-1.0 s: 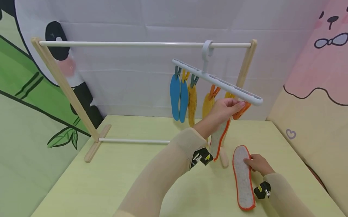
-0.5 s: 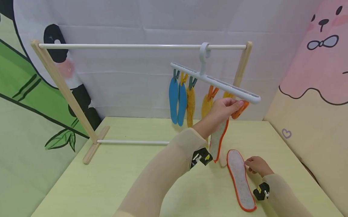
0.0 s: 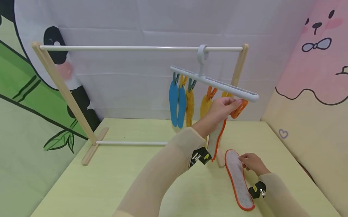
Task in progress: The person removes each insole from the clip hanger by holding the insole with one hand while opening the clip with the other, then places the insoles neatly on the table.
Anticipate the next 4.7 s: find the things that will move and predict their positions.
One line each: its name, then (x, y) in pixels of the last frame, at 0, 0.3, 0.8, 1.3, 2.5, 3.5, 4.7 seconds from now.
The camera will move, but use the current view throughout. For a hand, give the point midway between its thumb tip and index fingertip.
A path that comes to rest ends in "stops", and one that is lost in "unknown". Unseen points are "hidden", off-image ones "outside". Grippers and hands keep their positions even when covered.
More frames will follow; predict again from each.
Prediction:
grey insole with orange trim: (239, 180) (243, 188) stops
grey insole with orange trim: (216, 139) (216, 139) (216, 139) (223, 129) (223, 133) (223, 138) (224, 140)
left hand: (236, 104) (236, 104) (232, 102) (223, 102) (222, 97) (225, 92) (226, 94)
right hand: (235, 159) (230, 150) (223, 133) (219, 130) (219, 127) (218, 131) (219, 133)

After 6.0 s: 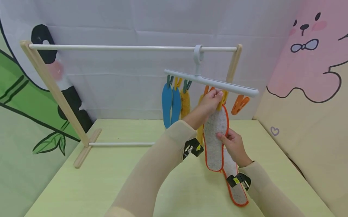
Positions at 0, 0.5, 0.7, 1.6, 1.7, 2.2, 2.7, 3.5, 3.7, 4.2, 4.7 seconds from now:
right hand: (211, 132) (210, 132) (210, 132) (209, 134) (209, 134) (211, 134) (212, 135) (212, 138) stops

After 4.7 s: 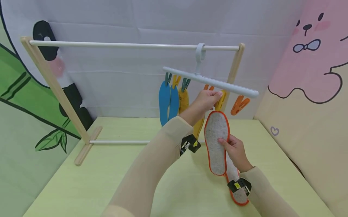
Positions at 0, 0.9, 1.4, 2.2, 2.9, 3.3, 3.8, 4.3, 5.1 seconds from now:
grey insole with orange trim: (217, 143) (222, 144) (223, 145) (228, 148) (231, 150) (232, 150) (234, 152) (234, 152) (236, 157)
right hand: (213, 138) (218, 139) (219, 139) (224, 141) (228, 141) (228, 143) (230, 143) (230, 145) (231, 148)

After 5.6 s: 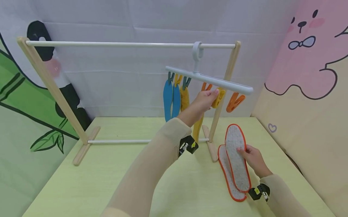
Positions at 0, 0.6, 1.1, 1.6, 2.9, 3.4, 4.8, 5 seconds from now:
grey insole with orange trim: (237, 158) (239, 160) (240, 164) (239, 166) (233, 172) (236, 173) (236, 176) (236, 176)
yellow insole: (197, 126) (197, 126) (197, 126) (197, 126) (197, 126) (197, 126) (202, 118) (202, 118)
left hand: (215, 95) (215, 95) (215, 95) (215, 95) (215, 94) (217, 92) (202, 90) (201, 91)
right hand: (232, 149) (234, 151) (234, 154) (234, 156) (234, 166) (236, 168) (203, 123) (200, 120)

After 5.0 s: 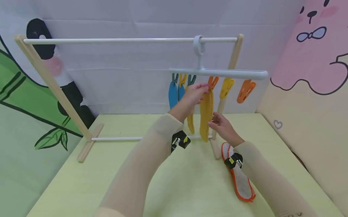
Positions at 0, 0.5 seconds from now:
left hand: (205, 87) (198, 82)

